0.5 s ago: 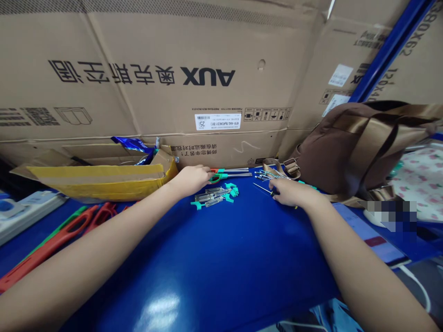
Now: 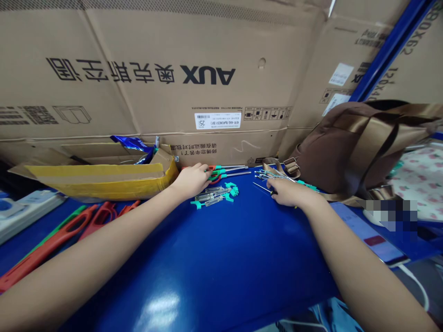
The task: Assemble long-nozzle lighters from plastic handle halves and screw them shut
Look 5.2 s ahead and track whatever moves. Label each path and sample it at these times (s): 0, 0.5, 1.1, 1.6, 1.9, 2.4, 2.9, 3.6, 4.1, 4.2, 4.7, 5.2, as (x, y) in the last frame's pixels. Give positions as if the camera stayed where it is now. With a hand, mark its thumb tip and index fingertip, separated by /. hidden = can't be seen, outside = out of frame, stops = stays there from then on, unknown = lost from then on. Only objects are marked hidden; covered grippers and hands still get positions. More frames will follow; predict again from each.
orange lighter handle half: (129, 207) (129, 207) (129, 236) (129, 263) (164, 264) (175, 256) (192, 251) (213, 226) (217, 212) (216, 214) (201, 249) (201, 245)
orange lighter handle half: hidden hidden hidden hidden (183, 256) (191, 258) (208, 255) (208, 229) (207, 230) (204, 227) (199, 222) (198, 214)
left hand: (210, 181)/(211, 175) (210, 188)/(214, 180) (136, 220)/(131, 216) (145, 250)/(157, 241) (186, 264)/(194, 233) (189, 262)/(192, 231) (192, 243)/(198, 215) (196, 244)/(202, 235) (193, 240)/(194, 242) (190, 238)/(192, 238) (190, 235)/(194, 231) (199, 255)/(204, 245)
right hand: (275, 197)/(270, 194) (274, 198)/(268, 193) (269, 199)/(258, 181) (234, 202)/(226, 193) (213, 250)/(205, 233) (206, 284)/(201, 251) (210, 298)/(204, 242) (231, 244)/(216, 228) (230, 207)/(226, 208) (229, 208)/(228, 211) (216, 240)/(217, 242) (277, 183)/(275, 179)

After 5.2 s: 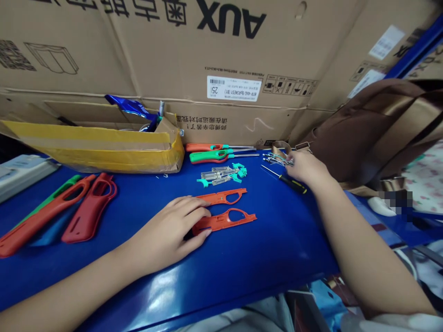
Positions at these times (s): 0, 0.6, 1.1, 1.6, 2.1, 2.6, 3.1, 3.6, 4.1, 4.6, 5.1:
orange lighter handle half: (220, 221) (217, 217) (216, 214) (208, 209) (211, 210) (206, 209) (206, 209) (208, 213) (209, 213) (206, 211) (206, 212)
metal nozzle tube with wires: hidden hidden (293, 155) (243, 191) (239, 200) (238, 196) (239, 201) (240, 200) (246, 204) (242, 203) (241, 205)
left hand: (209, 231)/(213, 221) (206, 227)/(208, 217) (203, 223)/(204, 213) (198, 221)/(198, 210) (198, 217)/(199, 215) (202, 216)/(199, 208) (199, 211)/(203, 209) (200, 210)/(204, 208) (204, 220)/(206, 208) (201, 219)/(203, 209) (201, 219)/(202, 210)
right hand: (287, 167)/(285, 162) (301, 172)/(300, 163) (294, 161)/(292, 156) (246, 193)/(244, 191) (237, 204)/(238, 204) (237, 199)/(232, 201) (236, 205)/(235, 205) (238, 203)/(235, 205) (242, 206)/(235, 211) (239, 203)/(234, 207) (240, 205)/(235, 211)

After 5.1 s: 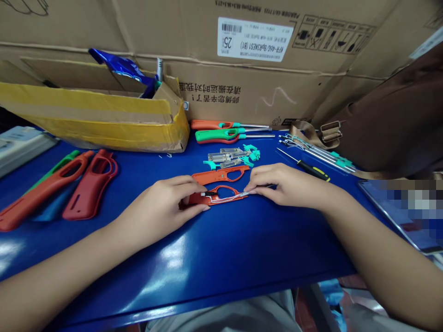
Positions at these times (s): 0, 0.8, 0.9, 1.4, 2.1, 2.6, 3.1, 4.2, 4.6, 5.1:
orange lighter handle half: (212, 197) (212, 199) (212, 199) (214, 207) stops
metal nozzle tube with wires: (252, 192) (250, 194) (250, 194) (252, 199) (248, 199) (248, 199) (248, 199) (249, 202) stops
left hand: (207, 205)/(208, 194) (207, 206)/(209, 196) (208, 208)/(210, 197) (211, 215)/(217, 205) (210, 201)/(215, 201) (210, 200)/(214, 199) (210, 199)/(215, 197) (209, 203)/(215, 201) (210, 200)/(215, 201) (213, 204)/(218, 205)
right hand: (252, 191)/(245, 198) (246, 193)/(247, 195) (245, 196)/(249, 197) (247, 198)/(253, 200) (234, 206)/(231, 205) (234, 207)/(232, 205) (234, 207)/(232, 206) (240, 213)/(238, 212) (245, 198)/(247, 198) (242, 201)/(238, 198)

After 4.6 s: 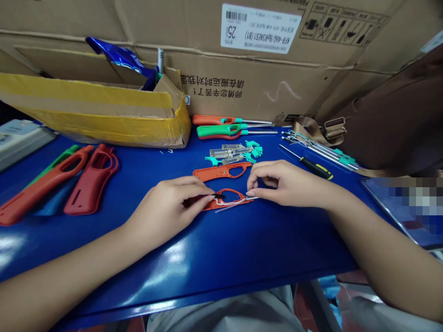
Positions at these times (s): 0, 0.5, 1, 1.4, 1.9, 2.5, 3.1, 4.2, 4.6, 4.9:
metal nozzle tube with wires: (255, 198) (252, 199) (250, 206) (250, 206) (249, 206) (249, 207) (254, 209) (272, 205) (262, 204) (261, 203)
left hand: (213, 196)/(218, 197) (215, 200)/(220, 201) (217, 207)/(227, 201) (215, 209)/(224, 191) (216, 209)/(223, 192) (215, 210)/(222, 191) (216, 213)/(222, 195) (214, 211)/(223, 202) (215, 211)/(222, 204) (214, 212)/(222, 205)
right hand: (248, 195)/(250, 194) (244, 198)/(240, 195) (228, 205)/(224, 199) (234, 201)/(221, 201) (234, 203)/(221, 201) (235, 203)/(221, 206) (234, 197)/(224, 195) (252, 184)/(258, 181) (248, 205)/(254, 200) (254, 163)/(256, 162)

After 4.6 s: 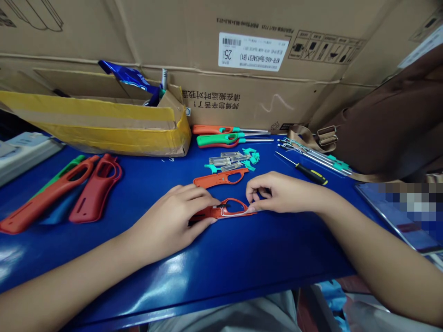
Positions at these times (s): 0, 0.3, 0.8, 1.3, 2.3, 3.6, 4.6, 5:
teal plastic trigger: hidden (249, 164) (235, 181) (223, 202) (229, 208) (225, 210) (225, 206) (225, 205)
left hand: (215, 217)/(222, 210) (214, 218)/(221, 211) (214, 209)/(219, 197) (216, 206)/(219, 208) (213, 208)/(217, 207) (214, 212)/(220, 208) (217, 218)/(225, 216) (216, 219)/(225, 219)
right hand: (246, 211)/(253, 205) (252, 170)/(254, 169) (248, 186)/(249, 190) (234, 207)/(234, 210) (242, 207)/(244, 212) (238, 213)/(241, 220) (234, 217)/(233, 217) (232, 218)/(232, 217)

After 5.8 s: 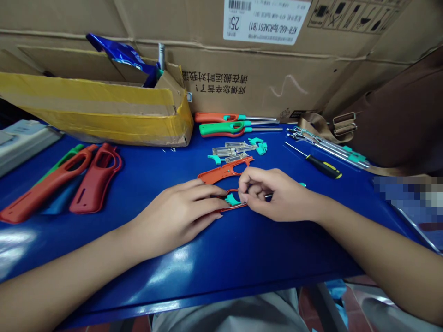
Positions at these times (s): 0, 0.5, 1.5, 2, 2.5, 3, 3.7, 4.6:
left hand: (220, 213)/(232, 209) (219, 215)/(231, 210) (218, 215)/(231, 210) (217, 215)/(229, 211) (219, 214)/(227, 211) (219, 214)/(232, 207) (218, 214)/(230, 208) (216, 210)/(217, 205)
right hand: (245, 201)/(246, 198) (242, 207)/(249, 204) (249, 205)/(253, 206) (247, 205)/(236, 202) (247, 206)/(234, 210) (246, 205)/(238, 204) (234, 203)/(236, 196) (249, 166)/(248, 165)

